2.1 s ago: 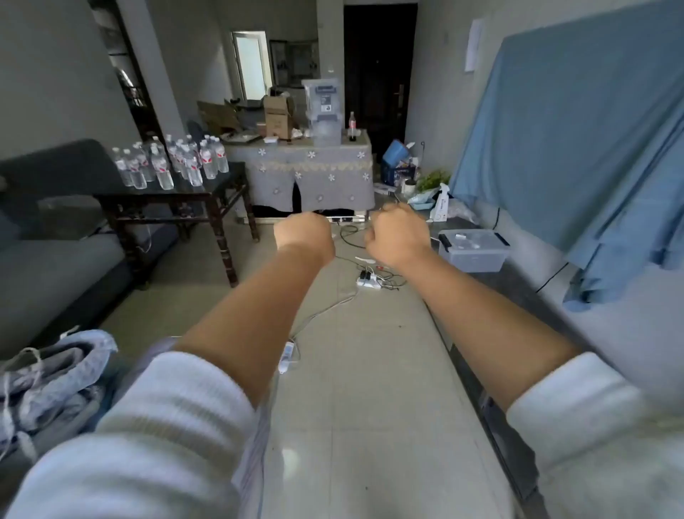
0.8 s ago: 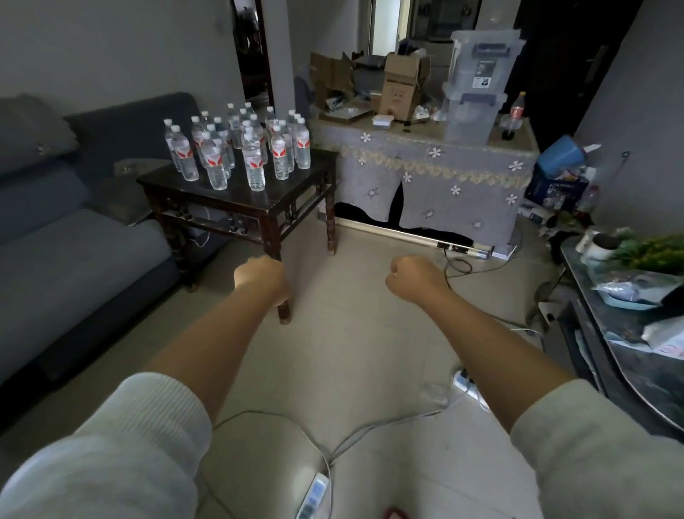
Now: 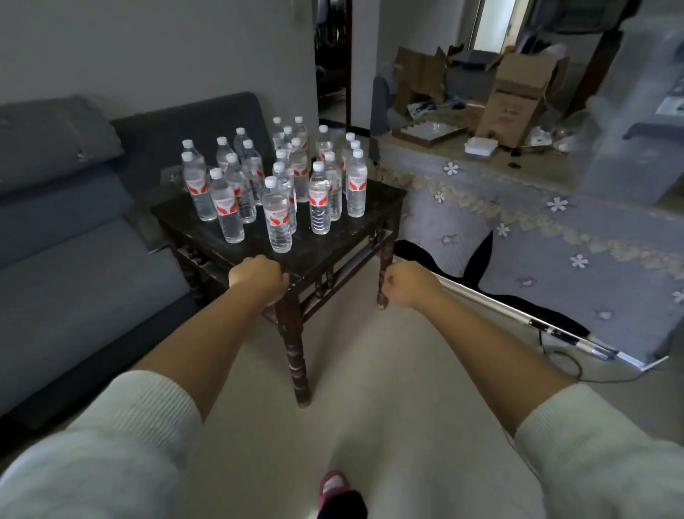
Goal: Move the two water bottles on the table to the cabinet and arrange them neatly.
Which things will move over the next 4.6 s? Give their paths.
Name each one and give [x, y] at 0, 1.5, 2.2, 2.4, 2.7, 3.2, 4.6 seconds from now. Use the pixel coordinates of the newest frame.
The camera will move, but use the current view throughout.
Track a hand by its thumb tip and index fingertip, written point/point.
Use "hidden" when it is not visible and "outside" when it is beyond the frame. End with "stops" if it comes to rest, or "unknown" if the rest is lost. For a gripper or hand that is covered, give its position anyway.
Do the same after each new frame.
clear water bottle with red label: [277, 217] [285, 210] [376, 230] [418, 271] [501, 413] outside hidden
clear water bottle with red label: [320, 200] [321, 194] [407, 246] [448, 299] [515, 487] outside hidden
left hand: [286, 270]/[269, 273] [289, 184]/[281, 184] [392, 214]/[392, 211] [435, 259]/[441, 255] [532, 411]/[550, 406] unknown
right hand: [384, 283]/[387, 287] [322, 184]/[317, 181] [408, 233]/[412, 227] [446, 285]/[457, 279] [530, 465]/[556, 466] unknown

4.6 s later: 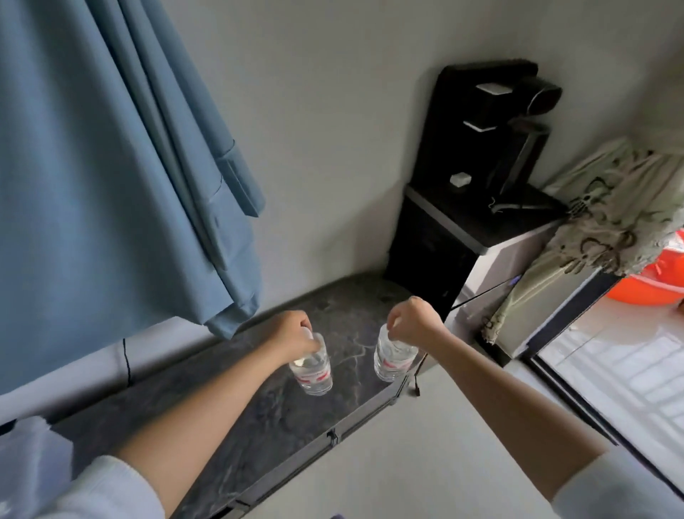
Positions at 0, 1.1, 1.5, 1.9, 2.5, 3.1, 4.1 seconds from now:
clear water bottle with red label: [311, 364] [335, 264] [332, 265] [337, 257] [339, 259] [339, 259] [338, 253]
clear water bottle with red label: [393, 353] [357, 261] [345, 260] [348, 254] [349, 255] [350, 254] [350, 249]
left hand: [316, 337]/[310, 335] [331, 261]/[331, 262] [331, 260]/[325, 260] [336, 253]/[331, 252] [340, 257]/[334, 252] [341, 256]/[335, 252] [334, 253]/[326, 244]
right hand: [393, 328]/[385, 327] [358, 257]/[353, 258] [345, 254]/[338, 254] [349, 249]/[342, 248] [354, 249]/[345, 249] [355, 248]/[345, 248] [358, 246]/[344, 236]

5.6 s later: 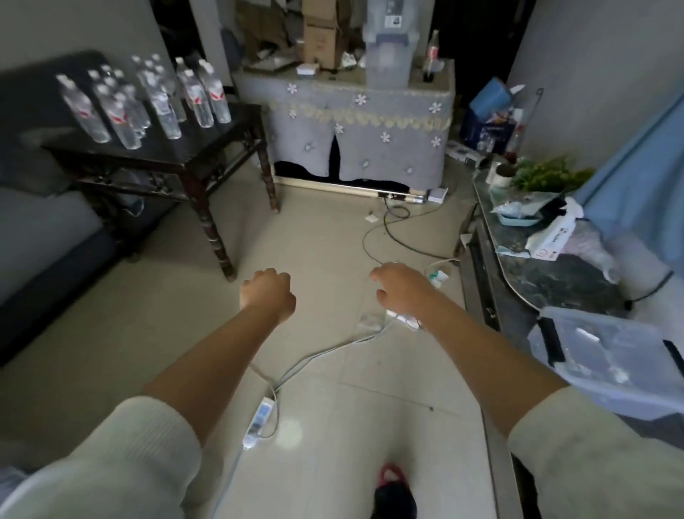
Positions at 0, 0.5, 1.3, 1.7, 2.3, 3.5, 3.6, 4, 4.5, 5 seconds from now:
clear water bottle with red label: [198, 101] [198, 101] [198, 101] [198, 101] [198, 97] [260, 93] [275, 90] [326, 104] [348, 134] [330, 184]
clear water bottle with red label: [217, 96] [217, 96] [217, 96] [217, 96] [215, 91] [277, 92] [291, 89] [337, 108] [339, 147] [303, 199]
left hand: [283, 290]/[282, 280] [224, 183]/[218, 179] [163, 106]/[159, 109] [181, 83]/[176, 85] [189, 71]/[186, 71] [255, 73]/[254, 66] [271, 71]/[269, 62] [324, 80]/[326, 77] [342, 109]/[342, 99] [324, 151]/[323, 140]
right hand: [382, 288]/[375, 277] [296, 165]/[289, 160] [226, 101]/[224, 101] [223, 71]/[223, 72] [209, 71]/[204, 70] [268, 70]/[270, 69] [282, 69]/[284, 68] [328, 82]/[333, 82] [335, 111]/[343, 114] [306, 152]/[314, 158]

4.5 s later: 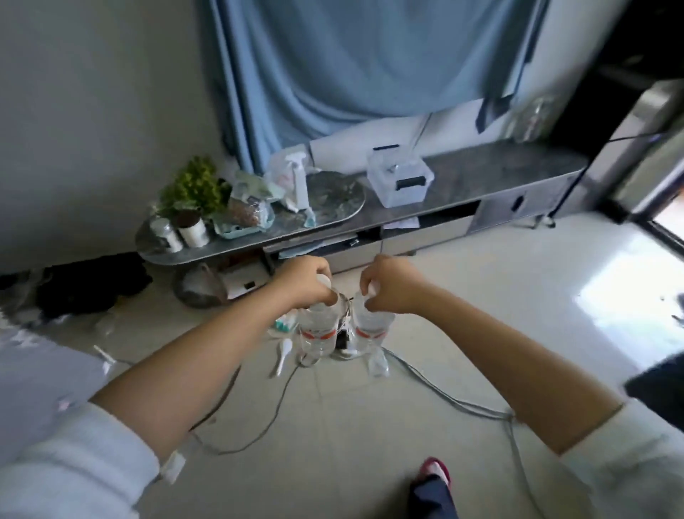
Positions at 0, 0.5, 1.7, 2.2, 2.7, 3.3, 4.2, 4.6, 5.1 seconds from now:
clear water bottle with red label: [317, 325] [517, 252] [605, 117] [600, 100] [579, 90] [562, 107] [550, 113] [551, 114] [557, 104]
clear water bottle with red label: [371, 320] [579, 261] [644, 120] [640, 102] [600, 97] [575, 100] [562, 102] [563, 102] [574, 91]
left hand: [333, 300]/[330, 289] [537, 224]/[544, 215] [619, 102]/[623, 92] [610, 92]/[608, 85] [584, 85]/[579, 83] [564, 104]/[558, 105] [552, 113]/[546, 113] [552, 115]/[546, 115] [548, 102]/[542, 105]
right hand: [363, 299]/[355, 289] [580, 225]/[570, 221] [651, 105]/[643, 106] [635, 98]/[633, 99] [602, 95]/[594, 98] [576, 103]/[571, 107] [559, 109]/[555, 111] [559, 109]/[553, 111] [562, 100]/[554, 98]

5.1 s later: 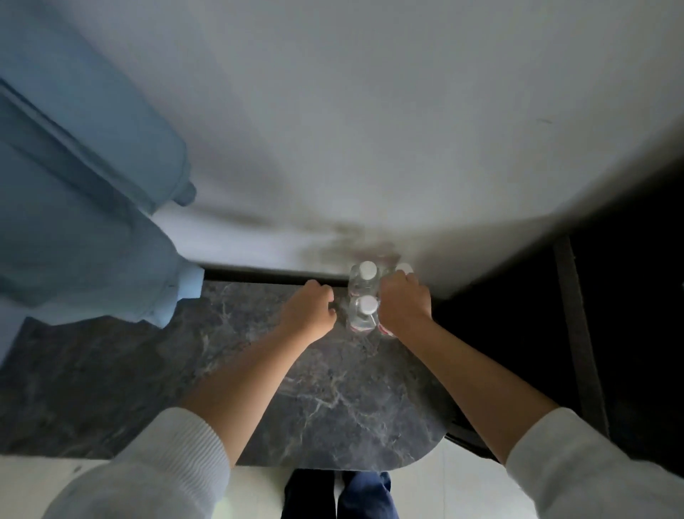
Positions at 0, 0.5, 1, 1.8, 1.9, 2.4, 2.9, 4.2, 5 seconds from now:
left hand: [331, 303]/[329, 293] [43, 498]/[52, 480] unknown
right hand: [385, 305]/[386, 276] [148, 404]/[138, 370] outside unknown

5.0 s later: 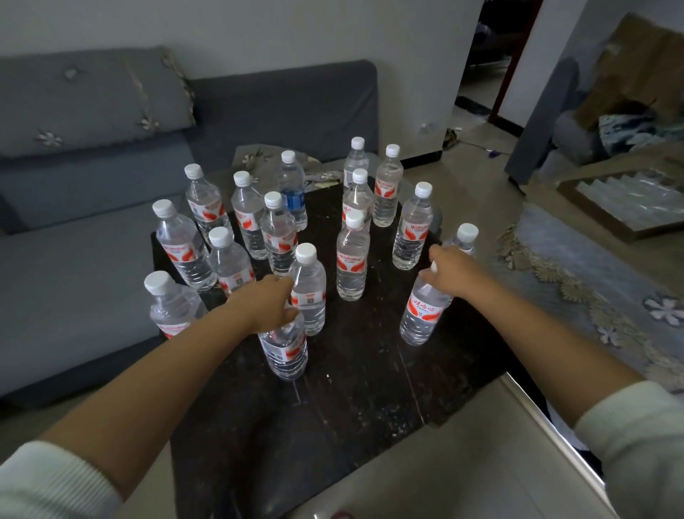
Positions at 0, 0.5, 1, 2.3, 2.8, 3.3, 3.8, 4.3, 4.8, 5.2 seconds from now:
clear water bottle with red label: [284, 344] [326, 348] [422, 385] hidden hidden hidden hidden hidden hidden hidden
clear water bottle with red label: [424, 306] [426, 313] [498, 408] hidden hidden hidden hidden hidden hidden hidden
left hand: [300, 307]/[291, 288] [345, 318]/[334, 298] [454, 379]/[454, 359] unknown
right hand: [418, 268]/[429, 260] [431, 277]/[437, 268] [511, 381]/[517, 368] unknown

